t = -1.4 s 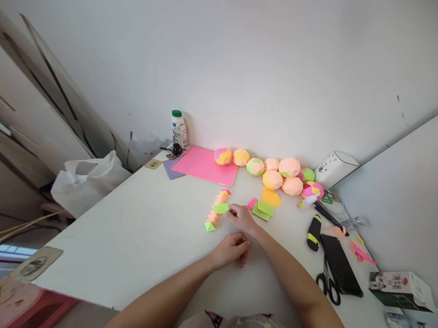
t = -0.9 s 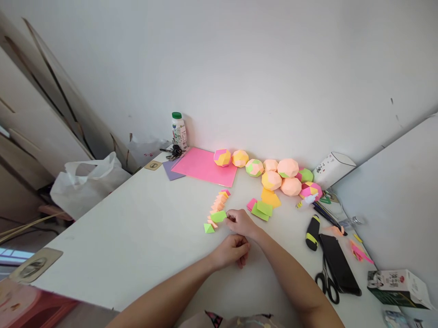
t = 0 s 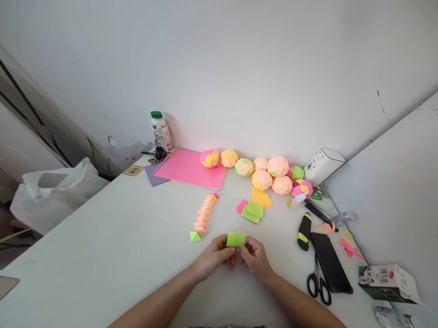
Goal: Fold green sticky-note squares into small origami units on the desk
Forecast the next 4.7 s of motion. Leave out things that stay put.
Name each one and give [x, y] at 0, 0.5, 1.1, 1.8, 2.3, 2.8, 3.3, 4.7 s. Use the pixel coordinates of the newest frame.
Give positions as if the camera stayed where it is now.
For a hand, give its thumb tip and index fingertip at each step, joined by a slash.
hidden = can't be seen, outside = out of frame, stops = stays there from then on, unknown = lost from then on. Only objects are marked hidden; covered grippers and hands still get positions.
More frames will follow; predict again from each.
left hand: [238, 249]/[238, 247] [239, 245]/[234, 253] [242, 249]/[236, 255] [240, 252]/[238, 254] [239, 252]/[237, 253] [240, 253]/[237, 255] [240, 249]/[236, 255] [233, 248]/[228, 254]
right hand: [239, 244]/[241, 250] [239, 248]/[242, 255] [238, 252]/[240, 255] [238, 254]/[239, 256] [238, 253]/[240, 256] [239, 255]/[239, 257] [239, 249]/[242, 254] [243, 245]/[244, 250]

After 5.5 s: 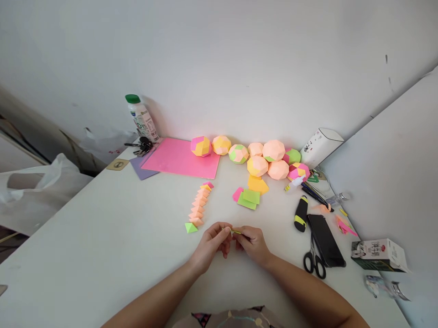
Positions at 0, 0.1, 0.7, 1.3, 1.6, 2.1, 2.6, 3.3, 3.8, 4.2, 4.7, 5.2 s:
left hand: [229, 227]/[232, 230] [230, 228]/[232, 230] [231, 230]/[233, 230] [229, 226]/[231, 232] [229, 226]/[230, 233] [229, 226]/[234, 230] [235, 232]/[234, 233] [234, 232]/[232, 237] [234, 231]/[232, 238] [234, 231]/[232, 237] [233, 231]/[235, 234] [237, 236]/[232, 242]
right hand: [235, 233]/[229, 233] [235, 234]/[228, 233] [236, 233]/[228, 233] [238, 237]/[237, 219] [236, 239]/[230, 237] [236, 235]/[232, 237] [238, 232]/[238, 233] [238, 230]/[239, 233] [238, 231]/[239, 233] [237, 230]/[239, 232] [236, 232]/[236, 239] [237, 230]/[239, 243]

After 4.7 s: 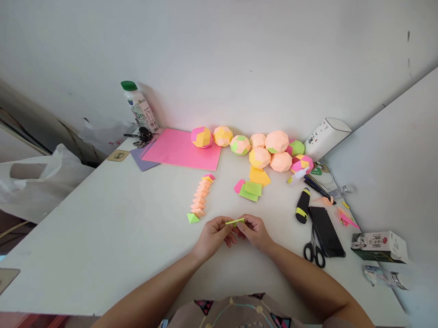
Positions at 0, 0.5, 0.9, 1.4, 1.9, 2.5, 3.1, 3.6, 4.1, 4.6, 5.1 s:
green sticky note: [235, 221] [234, 221] [234, 221] [236, 225] [231, 219] [241, 214] [236, 218] [238, 223] [237, 220] [234, 222] [234, 224]
left hand: [235, 222]/[237, 225] [239, 226]/[234, 232] [240, 227]/[235, 234] [240, 228]/[234, 234] [236, 224]/[232, 235] [233, 221]/[228, 225] [231, 220]/[226, 221] [237, 224]/[235, 229] [232, 219]/[229, 214] stops
right hand: [238, 223]/[238, 229] [239, 221]/[241, 233] [242, 217]/[243, 234] [238, 233]/[239, 234] [243, 221]/[242, 225] [243, 217]/[244, 223] [239, 226]/[237, 219] [237, 225]/[243, 227] [240, 224]/[243, 226] [241, 227]/[234, 226] [241, 229]/[231, 225]

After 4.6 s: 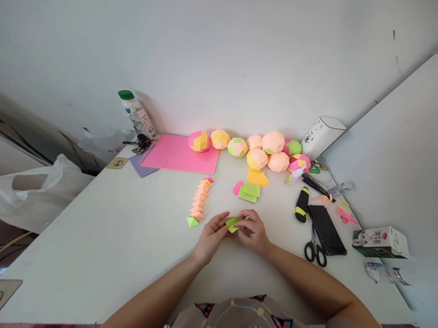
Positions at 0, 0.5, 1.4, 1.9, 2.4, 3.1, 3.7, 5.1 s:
left hand: [232, 224]/[230, 213] [232, 227]/[229, 213] [229, 218]/[232, 220] [231, 217]/[233, 223] [232, 219]/[234, 224] [229, 217]/[231, 222] [230, 219]/[235, 220] [234, 224]/[236, 224]
right hand: [240, 228]/[233, 227] [241, 230]/[230, 227] [236, 234]/[232, 218] [234, 234]/[233, 216] [236, 234]/[233, 217] [234, 234]/[232, 218] [237, 229]/[232, 231] [238, 224]/[237, 223]

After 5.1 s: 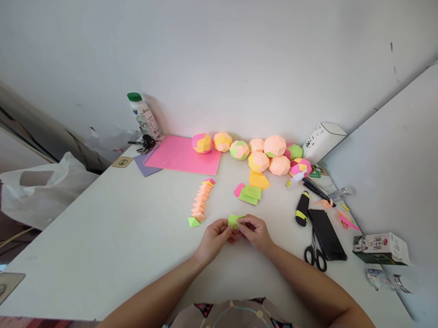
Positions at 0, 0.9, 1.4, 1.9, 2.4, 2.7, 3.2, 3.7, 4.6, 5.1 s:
left hand: [235, 225]/[236, 226] [234, 223]/[235, 226] [234, 224]/[235, 227] [236, 226]/[235, 232] [237, 228]/[236, 230] [237, 227]/[235, 235] [237, 226]/[234, 235] [238, 230]/[233, 238] [234, 224]/[231, 233] [233, 223]/[231, 234]
right hand: [238, 226]/[237, 225] [238, 224]/[237, 227] [239, 224]/[238, 230] [239, 224]/[240, 231] [239, 224]/[242, 232] [239, 225]/[243, 233] [239, 226]/[240, 232] [240, 236]/[240, 235] [242, 227]/[244, 229] [242, 226]/[244, 228]

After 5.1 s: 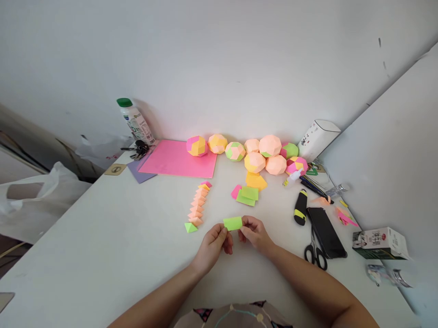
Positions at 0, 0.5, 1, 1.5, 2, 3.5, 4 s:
green sticky note: [233, 223] [233, 222] [231, 224] [229, 223] [238, 226] [232, 234] [232, 232]
left hand: [230, 226]/[229, 238] [227, 225]/[226, 234] [230, 227]/[218, 227] [227, 227]/[227, 222] [232, 229]/[235, 233] [232, 237]/[237, 223] [233, 234]/[238, 227]
right hand: [239, 228]/[242, 231] [239, 226]/[243, 230] [238, 228]/[243, 232] [238, 233]/[237, 221] [236, 231]/[239, 232] [236, 232]/[240, 238] [237, 230]/[240, 227]

